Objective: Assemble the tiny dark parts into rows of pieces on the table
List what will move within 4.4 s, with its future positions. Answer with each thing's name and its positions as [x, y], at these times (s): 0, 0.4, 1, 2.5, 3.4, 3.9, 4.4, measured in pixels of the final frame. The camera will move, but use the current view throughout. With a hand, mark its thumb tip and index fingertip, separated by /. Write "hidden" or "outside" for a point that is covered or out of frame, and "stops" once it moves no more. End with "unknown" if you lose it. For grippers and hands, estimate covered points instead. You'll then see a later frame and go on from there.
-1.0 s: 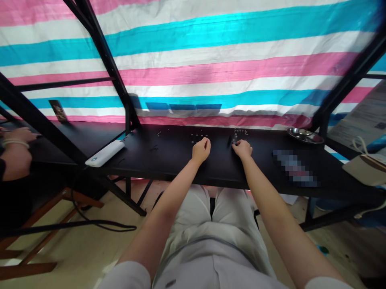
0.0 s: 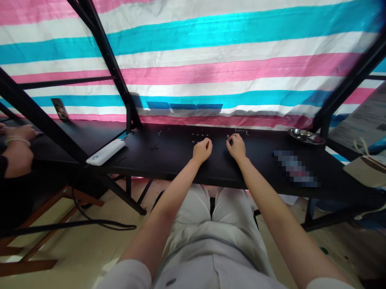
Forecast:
tiny dark piece with metal tip: [228, 139] [226, 140] [226, 140] [218, 142] [218, 145] stops
right hand: [228, 141]/[227, 142] [226, 142]/[226, 143] [226, 142]/[226, 143] [219, 145]/[220, 146] [219, 148]/[218, 149] stops

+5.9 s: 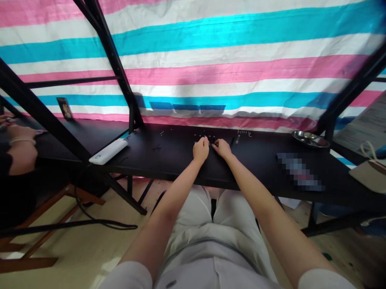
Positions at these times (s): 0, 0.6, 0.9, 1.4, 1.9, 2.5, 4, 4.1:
tiny dark piece with metal tip: [237, 139] [237, 139] [237, 139] [236, 140] [235, 140] [234, 141] [219, 145] [219, 145]
left hand: [206, 138]/[209, 144] [209, 139]/[212, 145] [209, 139]/[212, 145] [209, 139]/[212, 146] [210, 139]/[212, 146] [210, 139]/[212, 146] [213, 145]/[215, 143] [213, 144]/[215, 142]
right hand: [213, 145]/[214, 145] [229, 148]/[233, 146] [230, 145]/[240, 143] [229, 143]/[236, 141] [230, 142]/[234, 142] [231, 143]/[233, 143] [220, 148]/[220, 149] [221, 148]/[221, 149]

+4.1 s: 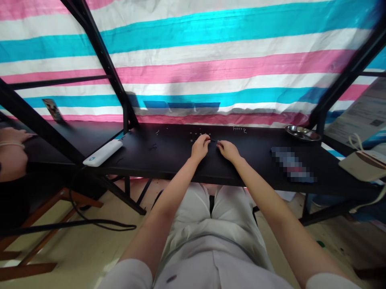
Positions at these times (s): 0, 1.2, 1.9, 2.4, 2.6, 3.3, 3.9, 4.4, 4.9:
left hand: [208, 141]/[211, 139] [214, 144]/[215, 143] [214, 145]/[214, 144] [213, 144]/[215, 140] [210, 143]/[211, 139] [209, 143]/[211, 142] [208, 144]/[212, 142] [212, 148]/[215, 146] [214, 152]/[219, 150]

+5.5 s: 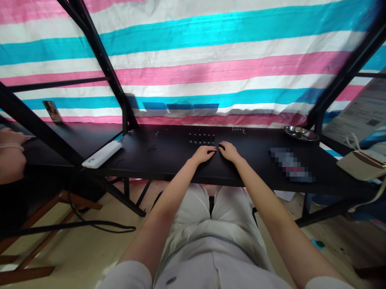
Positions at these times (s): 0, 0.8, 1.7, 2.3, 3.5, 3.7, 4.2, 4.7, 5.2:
tiny dark piece with metal tip: [213, 139] [213, 139] [213, 139] [213, 140] [214, 144] [214, 143] [214, 143] [215, 142] [214, 147]
left hand: [214, 153]/[218, 151] [214, 153]/[218, 151] [214, 152]/[218, 151] [206, 146]/[209, 145] [211, 144]/[212, 144] [210, 144]/[211, 143] [210, 145]/[211, 143] [209, 143]/[210, 142] [211, 148]/[213, 147]
right hand: [220, 147]/[219, 144] [220, 147]/[218, 144] [219, 147]/[218, 145] [211, 144]/[214, 142] [217, 147]/[217, 146] [217, 146]/[218, 146] [217, 146]/[218, 146] [220, 145]/[221, 146] [215, 148]/[213, 149]

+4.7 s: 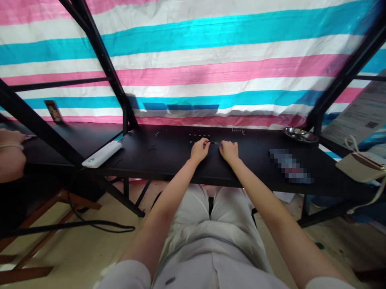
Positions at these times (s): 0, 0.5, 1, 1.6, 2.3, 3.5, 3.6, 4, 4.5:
tiny dark piece with metal tip: [209, 137] [209, 137] [209, 137] [209, 137] [209, 137] [207, 141] [209, 141] [216, 144] [215, 145]
tiny dark piece with metal tip: [215, 143] [213, 148] [226, 140] [234, 136] stops
left hand: [209, 144]/[209, 143] [211, 149]/[213, 148] [210, 148]/[212, 146] [210, 149]/[213, 150] [210, 149]/[213, 149] [202, 143]/[204, 143] [203, 144]/[205, 143] [203, 144]/[206, 144] [212, 145]/[211, 141]
right hand: [220, 146]/[221, 147] [214, 149]/[213, 150] [226, 140]/[226, 141] [233, 138]/[233, 138] [234, 141]/[235, 140] [207, 144]/[209, 143] [208, 145]/[210, 145] [215, 148]/[217, 148] [218, 148]/[217, 147]

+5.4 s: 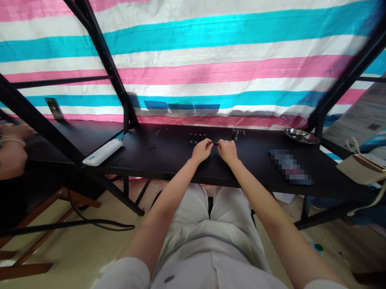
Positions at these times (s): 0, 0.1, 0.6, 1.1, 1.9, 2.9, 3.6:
tiny dark piece with metal tip: [215, 144] [215, 144] [216, 144] [217, 144] [214, 146] [232, 138] [236, 139]
right hand: [218, 145]/[218, 145] [218, 145]/[218, 145] [219, 144]/[219, 145] [222, 145]/[222, 145] [216, 146]/[215, 145] [232, 140]/[232, 140] [234, 142]/[236, 142]

